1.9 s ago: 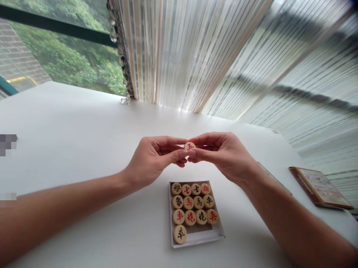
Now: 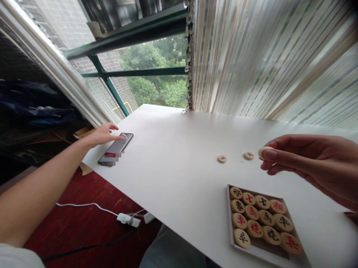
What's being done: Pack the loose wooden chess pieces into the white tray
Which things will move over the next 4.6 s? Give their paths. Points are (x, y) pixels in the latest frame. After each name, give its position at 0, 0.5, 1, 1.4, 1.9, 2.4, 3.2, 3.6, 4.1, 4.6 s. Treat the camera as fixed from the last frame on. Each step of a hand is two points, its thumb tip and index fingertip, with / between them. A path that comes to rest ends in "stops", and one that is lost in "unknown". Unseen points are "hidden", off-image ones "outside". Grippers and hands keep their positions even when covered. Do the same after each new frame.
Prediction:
round wooden chess piece with red character: (265, 153) (264, 153) (277, 169) (274, 172) (277, 171) (280, 176) (277, 172) (276, 174) (277, 175) (278, 179)
left hand: (126, 138)/(120, 130) (173, 116)/(168, 116) (285, 168)/(278, 168) (278, 175)/(281, 172) (280, 178)/(287, 170) (280, 183)/(285, 174) (280, 179)/(279, 169) (278, 177)/(278, 169) (281, 180)/(284, 172) (280, 189)/(284, 176)
right hand: (263, 154)/(262, 157) (262, 154)/(259, 155) (276, 173)/(267, 167) (274, 178)/(271, 169) (278, 173)/(275, 167) (270, 183)/(273, 172) (272, 183)/(279, 170) (270, 183)/(275, 167) (272, 180)/(270, 172) (282, 173)/(275, 196)

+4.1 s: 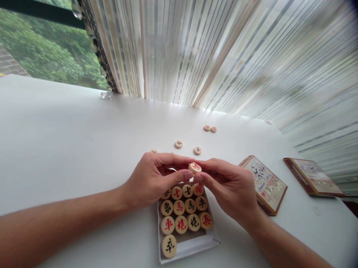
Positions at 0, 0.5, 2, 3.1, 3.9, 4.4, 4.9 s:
round wooden chess piece with red character: (195, 168) (196, 172) (198, 180) (193, 172) (197, 185) (192, 242) (187, 246)
left hand: (197, 174)/(200, 164) (197, 184)/(200, 167) (197, 188)/(200, 177) (190, 174)/(197, 174) (177, 169)/(193, 173) stops
right hand: (192, 174)/(190, 166) (197, 167)/(195, 189) (190, 189)/(197, 191) (192, 184)/(192, 170) (196, 192)/(195, 185) (197, 251)/(191, 243) (194, 255)/(189, 252)

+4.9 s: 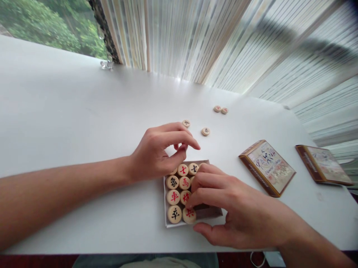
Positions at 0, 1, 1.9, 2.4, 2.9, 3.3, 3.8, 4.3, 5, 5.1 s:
round wooden chess piece with red character: (217, 109) (217, 109) (217, 109) (217, 109) (213, 106) (197, 115) (182, 116) (186, 118) stops
left hand: (184, 146)/(199, 152) (184, 146)/(199, 153) (180, 135)/(192, 138) (175, 119)/(181, 118) (159, 102)/(165, 99) (177, 119)/(179, 117) (189, 125)/(188, 124) (190, 126)/(192, 122) (186, 121)/(191, 117) (187, 122)/(191, 115)
right hand: (196, 222)/(192, 219) (193, 225)/(199, 233) (221, 138)/(215, 135) (228, 119)/(225, 114) (207, 108)/(208, 102) (193, 113)/(195, 113) (188, 121)/(186, 117) (185, 128)/(188, 120) (188, 122)/(186, 114) (187, 122)/(185, 114)

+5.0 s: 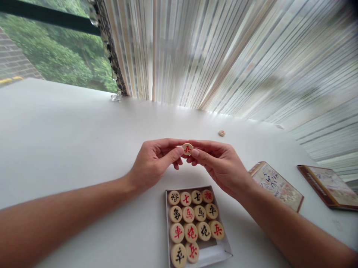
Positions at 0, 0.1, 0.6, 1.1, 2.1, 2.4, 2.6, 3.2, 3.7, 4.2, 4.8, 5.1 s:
round wooden chess piece with red character: (188, 150) (188, 148) (191, 152) (190, 154) (193, 156) (192, 157) (192, 157) (189, 152) (191, 152) (191, 153) (194, 159) (193, 160)
left hand: (188, 150)/(193, 145) (189, 151)/(193, 143) (194, 161)/(197, 148) (194, 162)/(196, 148) (194, 165)/(199, 151) (194, 164)/(198, 150) (194, 160)/(199, 151) (191, 154)/(189, 146) (191, 155)/(187, 146) (193, 159)/(195, 150) (196, 166)/(196, 154) (197, 167)/(196, 157)
right hand: (190, 151)/(187, 143) (190, 151)/(187, 142) (185, 161)/(186, 151) (190, 150)/(184, 158) (186, 160)/(183, 161) (187, 159)/(183, 160) (187, 159)/(182, 160) (186, 162)/(186, 147) (188, 160)/(186, 149) (190, 151)/(187, 159) (182, 167)/(192, 170) (189, 154)/(194, 171)

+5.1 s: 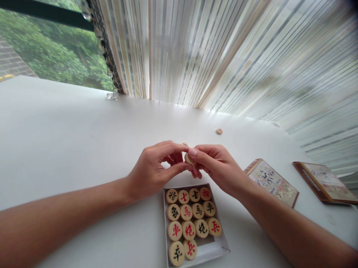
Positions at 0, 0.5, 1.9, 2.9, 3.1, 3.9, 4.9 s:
round wooden chess piece with red character: (190, 158) (190, 157) (192, 165) (206, 252) (203, 256) (194, 252) (194, 251)
left hand: (194, 165)/(194, 155) (193, 164)/(193, 153) (189, 167)/(193, 166) (177, 157)/(187, 153) (179, 157)/(188, 154) stops
right hand: (186, 153)/(192, 169) (182, 164)/(191, 170) (191, 177)/(185, 166) (211, 267)/(208, 253) (207, 265)/(203, 259) (204, 265)/(197, 267) (204, 262)/(197, 265)

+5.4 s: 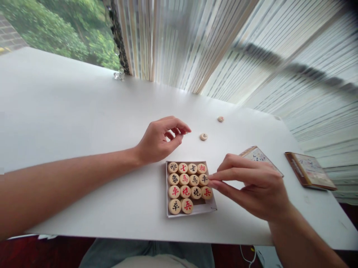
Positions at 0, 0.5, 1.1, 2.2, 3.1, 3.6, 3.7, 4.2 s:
round wooden chess piece with black character: (204, 137) (204, 137) (204, 137) (203, 135) (189, 130) (190, 133) (190, 136) (194, 146)
left hand: (182, 136)/(189, 134) (181, 132)/(187, 130) (168, 111)/(170, 108) (164, 122)/(173, 117) (191, 130)/(184, 137) (190, 133)/(186, 140) (192, 138)/(188, 143) (198, 148)/(196, 150)

